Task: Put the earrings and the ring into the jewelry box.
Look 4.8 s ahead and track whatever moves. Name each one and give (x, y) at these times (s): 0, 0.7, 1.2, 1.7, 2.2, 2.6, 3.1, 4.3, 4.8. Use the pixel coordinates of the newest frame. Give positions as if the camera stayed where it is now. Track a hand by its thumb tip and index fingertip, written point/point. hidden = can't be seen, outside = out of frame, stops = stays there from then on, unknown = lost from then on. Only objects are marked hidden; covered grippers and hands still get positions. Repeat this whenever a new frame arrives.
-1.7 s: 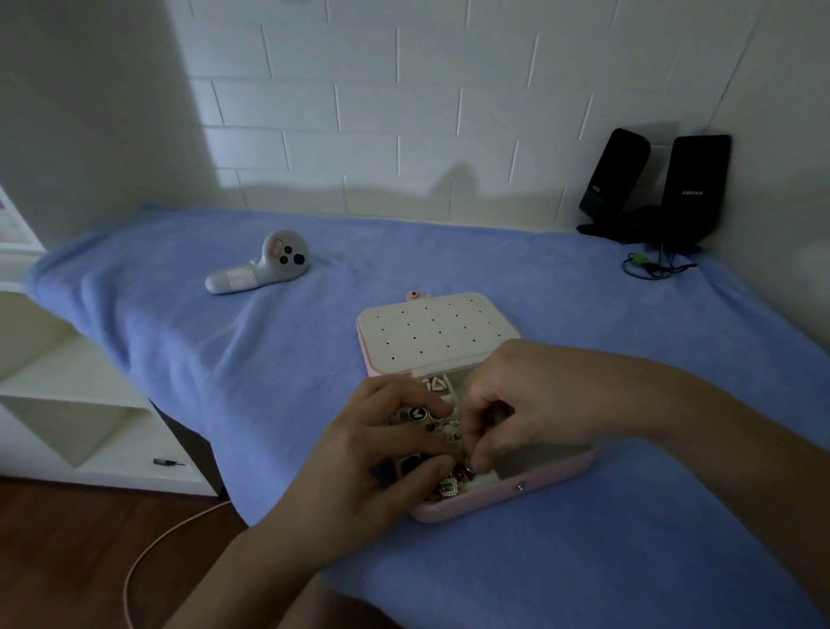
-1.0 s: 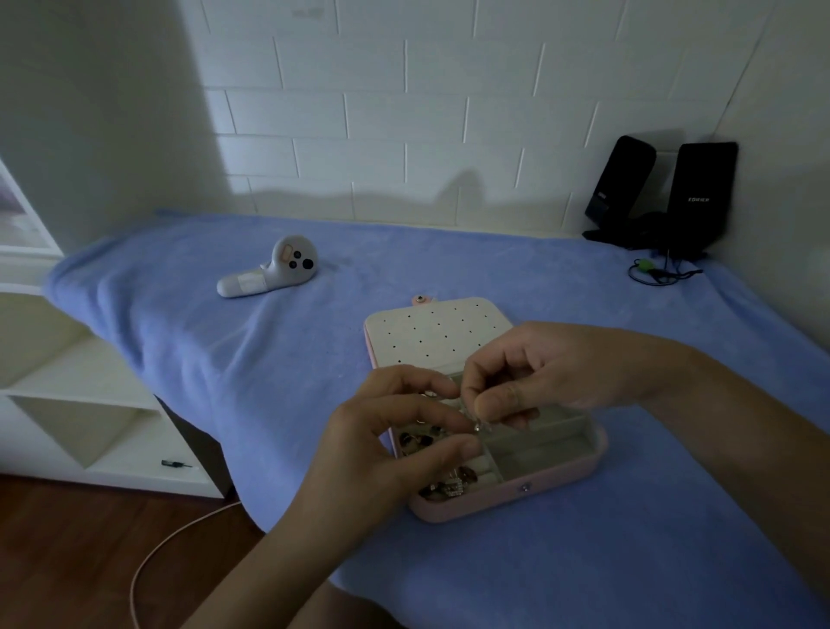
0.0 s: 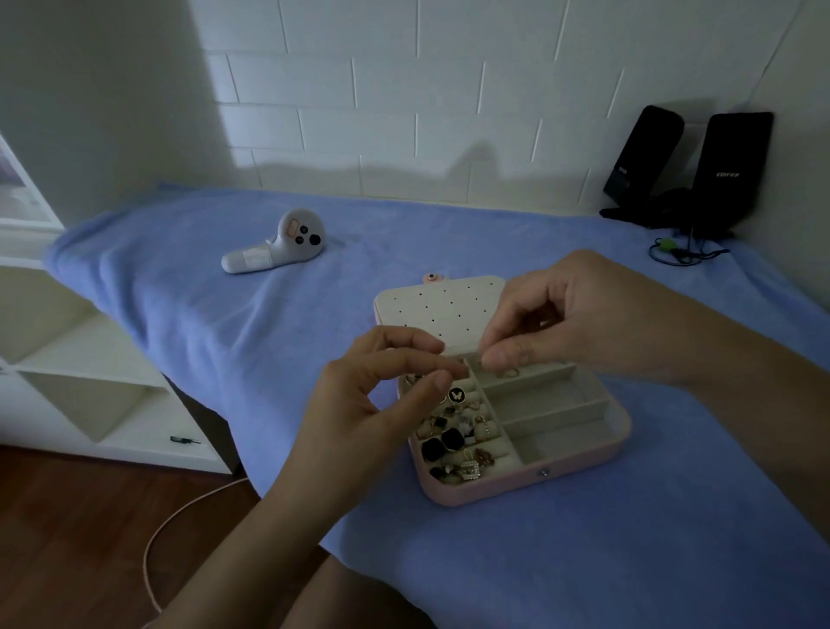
small silver earring: (477, 361) (490, 431) (502, 442) (498, 453) (498, 453) hidden hidden hidden hidden
left hand: (450, 378)/(467, 365) (452, 453)/(455, 455) (461, 457)/(473, 458) (456, 452)/(477, 445) (439, 455)/(451, 450) (437, 454)/(448, 450) (429, 457)/(435, 449) (439, 463)/(465, 461) (442, 464)/(467, 463)
right hand: (484, 369)/(474, 357) (488, 435)/(484, 434) (489, 437)/(489, 442) (469, 442)/(471, 438) (440, 439)/(448, 443) (445, 461)/(448, 462) (447, 464)/(449, 460) (458, 469)/(455, 458) (484, 462)/(472, 441)

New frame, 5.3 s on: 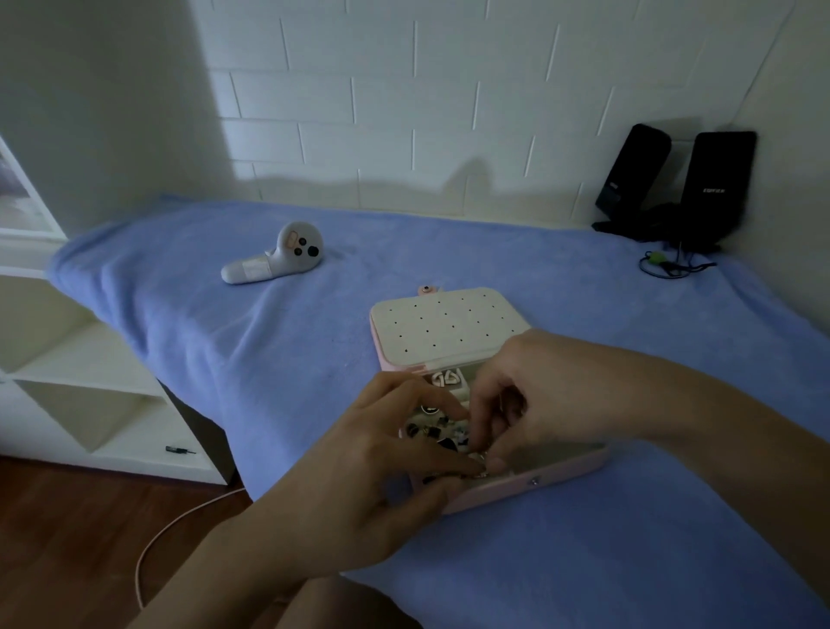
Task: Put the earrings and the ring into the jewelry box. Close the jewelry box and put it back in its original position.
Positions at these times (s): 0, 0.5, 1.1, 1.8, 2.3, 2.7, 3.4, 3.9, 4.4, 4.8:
pink jewelry box: (482, 405) (482, 405) (492, 392) (479, 337) (483, 354) (485, 372) (480, 365) (481, 367) (481, 364) (484, 347)
left hand: (463, 472)/(484, 466) (407, 335)/(401, 352) (408, 340)/(416, 364) (439, 245)/(450, 222) (461, 349)/(472, 300) (462, 448)/(467, 306) (491, 434)/(470, 297) (487, 439)/(473, 298) (486, 432)/(472, 301) (480, 398)/(487, 268)
right hand: (475, 470)/(468, 447) (567, 321)/(573, 333) (552, 362)/(539, 368) (542, 264)/(541, 212) (484, 347)/(506, 332) (495, 418)/(489, 374) (514, 329)/(496, 299) (511, 334)/(494, 300) (508, 332)/(492, 298) (562, 292)/(562, 287)

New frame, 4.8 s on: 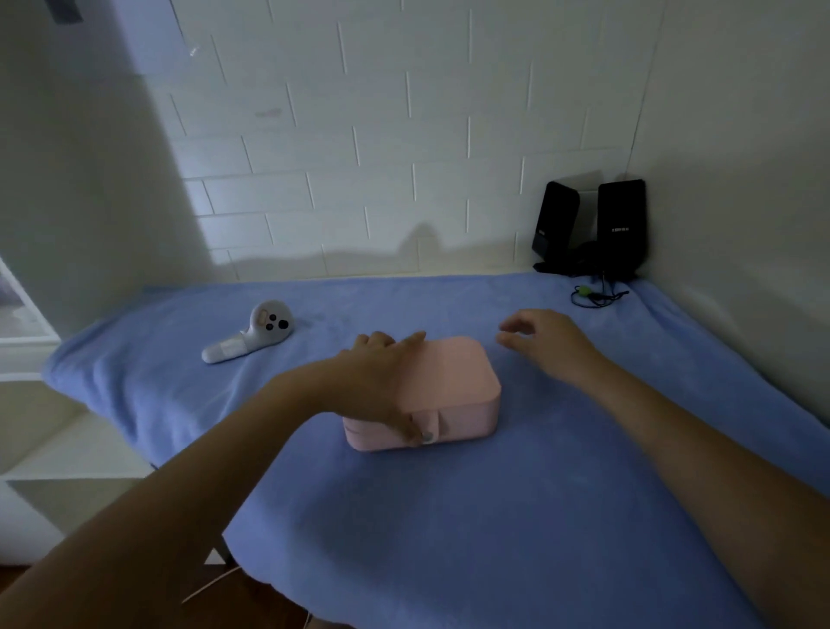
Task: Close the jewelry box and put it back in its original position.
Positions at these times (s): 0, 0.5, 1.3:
pink jewelry box: (423, 394) (425, 289) (428, 289)
left hand: (426, 438)/(425, 325) (425, 311)/(433, 251) (424, 304)/(422, 264)
right hand: (496, 335)/(497, 330) (523, 343)/(537, 327) (521, 342)/(534, 322)

